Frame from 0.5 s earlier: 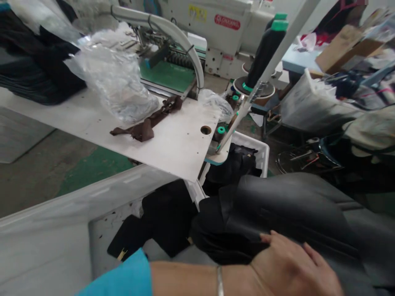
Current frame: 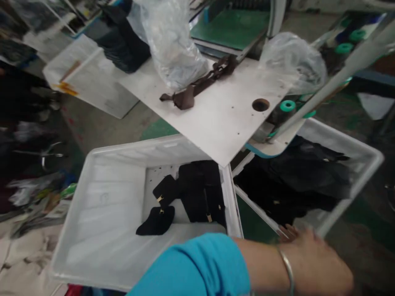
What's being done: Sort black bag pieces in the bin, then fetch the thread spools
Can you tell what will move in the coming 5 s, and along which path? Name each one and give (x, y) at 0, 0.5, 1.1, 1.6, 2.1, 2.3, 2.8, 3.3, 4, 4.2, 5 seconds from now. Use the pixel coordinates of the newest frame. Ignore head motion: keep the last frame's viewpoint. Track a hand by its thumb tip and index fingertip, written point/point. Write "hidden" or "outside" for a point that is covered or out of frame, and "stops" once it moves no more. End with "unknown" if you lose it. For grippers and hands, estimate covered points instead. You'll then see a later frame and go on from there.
small black flap with gold clasp: (167, 191) (167, 191) (163, 189) (150, 199) (167, 179) (170, 180) (157, 175) (157, 175) (157, 175) (157, 175) (164, 177)
bunch of large black bag panels: (202, 191) (202, 191) (203, 190) (198, 193) (203, 199) (207, 199) (211, 198) (181, 201) (193, 208) (201, 200) (194, 196)

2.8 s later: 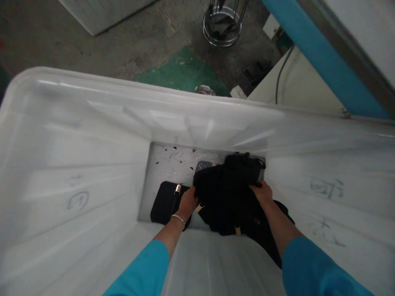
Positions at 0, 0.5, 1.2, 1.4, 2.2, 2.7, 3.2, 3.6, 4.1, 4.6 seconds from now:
small black flap with gold clasp: (210, 181) (210, 181) (210, 181) (210, 181) (192, 169) (194, 178) (196, 194) (203, 196) (201, 196) (180, 191)
small black flap with gold clasp: (168, 203) (168, 203) (168, 203) (168, 203) (168, 203) (168, 203) (168, 203) (168, 203) (168, 203) (169, 216)
bunch of large black bag panels: (238, 201) (209, 205) (223, 216) (228, 204) (221, 197) (224, 198) (238, 202) (281, 238) (230, 223) (237, 219)
left hand: (194, 198)/(196, 193) (168, 192)/(166, 184) (193, 206)/(195, 198) (200, 182)/(202, 178) (191, 176)/(193, 170) (191, 177)/(194, 177) (203, 255)/(213, 232) (191, 198)/(191, 187) (193, 221)/(199, 213) (160, 200)/(160, 177)
right hand: (251, 184)/(254, 184) (229, 244)/(217, 242) (244, 206)/(251, 200) (242, 207)/(248, 202) (232, 179)/(240, 174) (240, 185)/(242, 180) (255, 187)/(255, 183) (310, 227)/(305, 219) (249, 223)/(247, 216) (242, 218)/(242, 211)

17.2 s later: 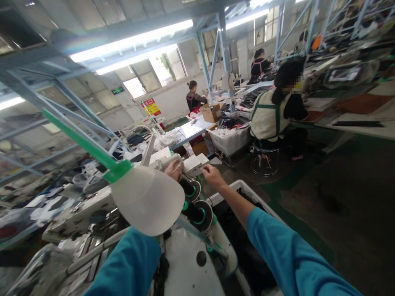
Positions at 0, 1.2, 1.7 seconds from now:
left hand: (181, 162)/(184, 167) (176, 161)/(175, 171) (177, 160)/(177, 169)
right hand: (199, 168)/(201, 172) (193, 177)/(193, 176) (184, 178)/(185, 174)

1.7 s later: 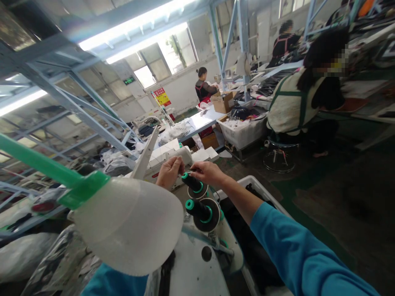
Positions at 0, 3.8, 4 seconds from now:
black thread spool with green core: (199, 211) hidden (288, 132)
black thread spool with green core: (193, 183) hidden (288, 149)

